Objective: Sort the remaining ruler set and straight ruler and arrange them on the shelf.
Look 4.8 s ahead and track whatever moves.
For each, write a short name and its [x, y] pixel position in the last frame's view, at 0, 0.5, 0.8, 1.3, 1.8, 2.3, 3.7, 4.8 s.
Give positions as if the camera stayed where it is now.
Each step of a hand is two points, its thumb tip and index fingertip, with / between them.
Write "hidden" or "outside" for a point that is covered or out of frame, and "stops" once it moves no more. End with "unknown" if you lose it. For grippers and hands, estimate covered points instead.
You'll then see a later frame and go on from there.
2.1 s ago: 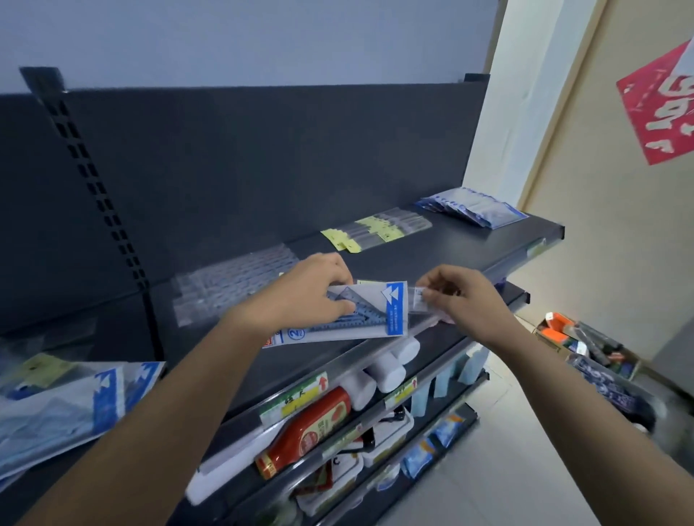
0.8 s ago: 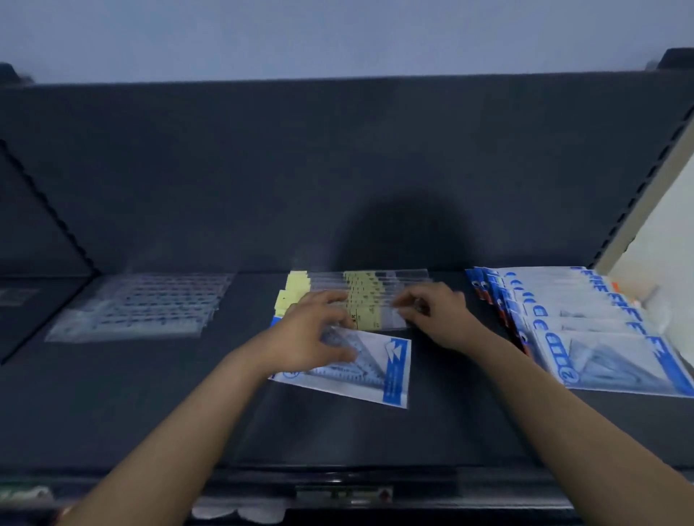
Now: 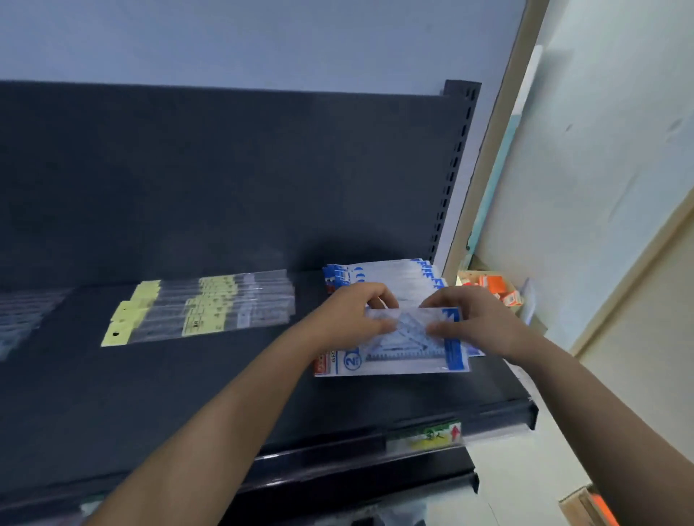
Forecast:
blue and white triangle ruler set pack: [393, 343] [432, 352] [403, 350] stops
left hand: [397, 322]/[398, 310] [408, 330]/[397, 310] [397, 326]/[339, 285] outside outside outside outside outside
right hand: [425, 325]/[420, 316] [444, 330]/[435, 300] [400, 333]/[396, 281] outside outside outside outside outside

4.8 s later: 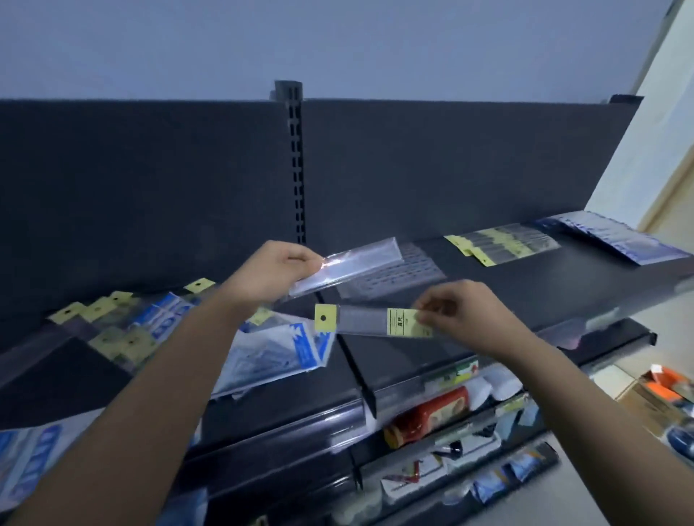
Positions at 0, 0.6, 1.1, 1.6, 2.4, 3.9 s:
clear straight ruler: [343, 268] [398, 286] [376, 298] [376, 298] hidden hidden
straight ruler in yellow-label sleeve: [393, 322] [464, 294] [507, 259] [547, 243] [574, 242] hidden
blue and white triangle ruler set pack: [255, 356] [255, 356] [255, 356] [255, 356] [255, 356] [205, 348]
blue and white triangle ruler set pack: [60, 450] hidden hidden hidden hidden [119, 410]
left hand: [319, 263]/[327, 271] [388, 282]/[381, 282] [494, 266]/[486, 266] [515, 263]/[507, 247] [522, 249]/[479, 238] [99, 410]/[71, 379]
right hand: [416, 315]/[414, 315] [477, 290]/[476, 290] [516, 260]/[517, 256] [535, 252]/[533, 248] [525, 241]/[508, 228] [175, 360]/[183, 314]

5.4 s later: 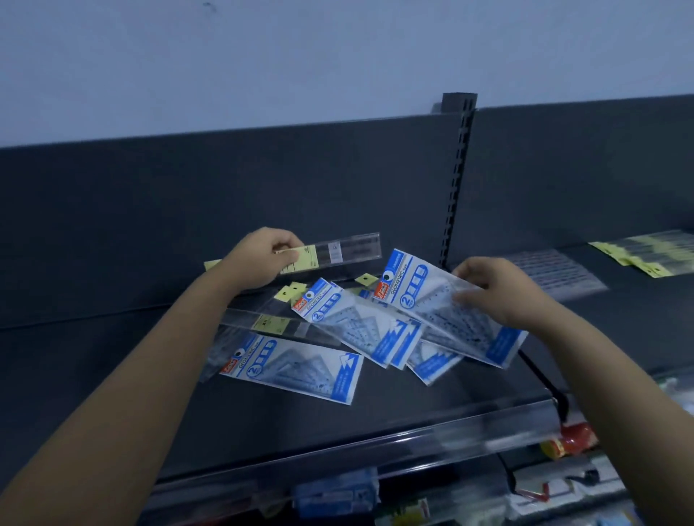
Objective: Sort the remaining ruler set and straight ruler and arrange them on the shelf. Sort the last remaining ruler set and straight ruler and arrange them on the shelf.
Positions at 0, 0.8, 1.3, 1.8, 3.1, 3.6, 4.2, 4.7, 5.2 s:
straight ruler in yellow-label sleeve: [298, 258] [639, 274] outside outside outside hidden hidden hidden hidden
blue and white triangle ruler set pack: [450, 307] outside outside outside hidden hidden hidden hidden hidden
blue and white triangle ruler set pack: [293, 367] [293, 367] [293, 367] [293, 367] [293, 367] [293, 367] [293, 367] [300, 369] [314, 353]
left hand: [296, 252]/[303, 257] [624, 268]/[634, 267] outside outside outside outside/[602, 477] [329, 373]/[268, 379] [243, 343]/[224, 337] [175, 330]/[168, 333]
right hand: [454, 297]/[454, 290] outside outside outside outside outside/[643, 331] [365, 370]/[356, 354] [276, 393]/[292, 350] [300, 358]/[307, 340]

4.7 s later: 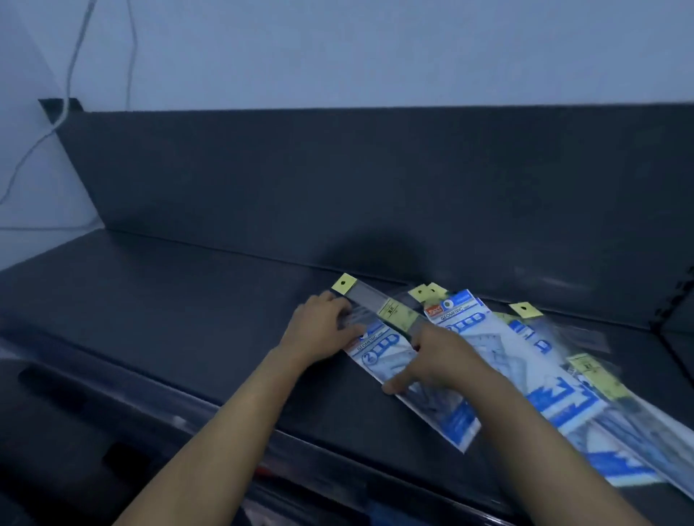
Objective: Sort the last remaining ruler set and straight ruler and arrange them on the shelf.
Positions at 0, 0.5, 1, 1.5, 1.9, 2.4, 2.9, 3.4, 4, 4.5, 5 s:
blue and white triangle ruler set pack: [412, 380] [435, 371] [502, 378] outside outside outside outside hidden hidden hidden hidden
clear straight ruler: hidden [370, 283] [415, 254] outside outside [642, 439] [642, 439] hidden hidden hidden hidden
left hand: [364, 326]/[350, 313] [312, 291]/[306, 291] [363, 262]/[374, 253] outside outside outside outside unknown
right hand: [380, 393]/[410, 355] [416, 368]/[430, 353] [493, 376]/[502, 353] outside outside outside outside unknown

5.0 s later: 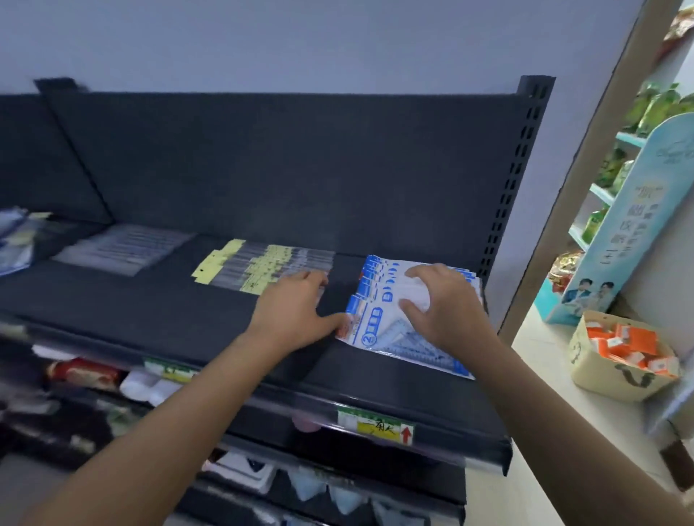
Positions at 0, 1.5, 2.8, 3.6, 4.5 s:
blue and white triangle ruler set pack: [410, 338] hidden hidden hidden [324, 315]
clear straight ruler: hidden hidden outside outside [41, 251]
blue and white triangle ruler set pack: hidden outside [9, 245] outside [5, 295]
left hand: [350, 316]/[325, 280] outside outside outside [53, 253]/[68, 248]
right hand: [399, 301]/[407, 280] outside outside outside [6, 274]/outside

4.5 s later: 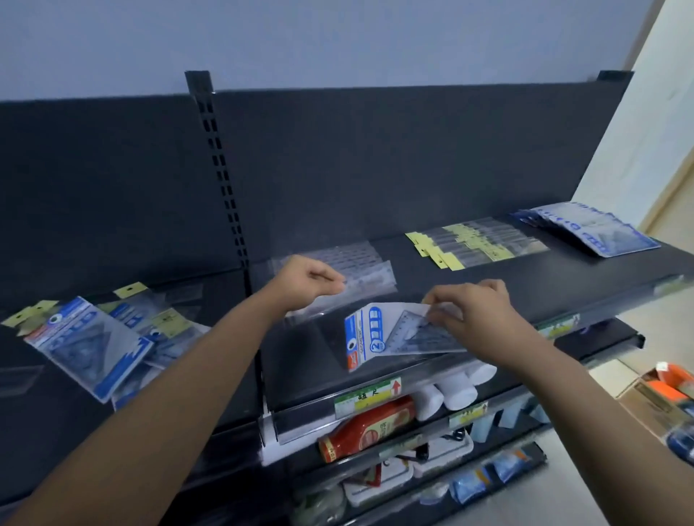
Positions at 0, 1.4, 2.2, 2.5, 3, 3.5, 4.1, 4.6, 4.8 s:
clear straight ruler: [342, 291] [362, 289] hidden hidden hidden hidden hidden hidden hidden
blue and white triangle ruler set pack: [410, 333] [531, 262] [680, 239] [646, 236] [655, 239] [688, 236] hidden hidden hidden
left hand: [341, 290]/[340, 282] [515, 253]/[525, 223] [642, 229]/[638, 220] [608, 233]/[602, 222] [606, 239]/[591, 230] [655, 256]/[598, 259] [572, 431]/[480, 490] [235, 436]/[118, 492] [125, 397]/[27, 447]
right hand: [428, 301]/[423, 312] [561, 260]/[567, 256] outside [650, 222]/[648, 217] [647, 233]/[633, 227] [656, 254]/[623, 228] [566, 379]/[510, 310] [277, 364]/[245, 315] [177, 335]/[159, 292]

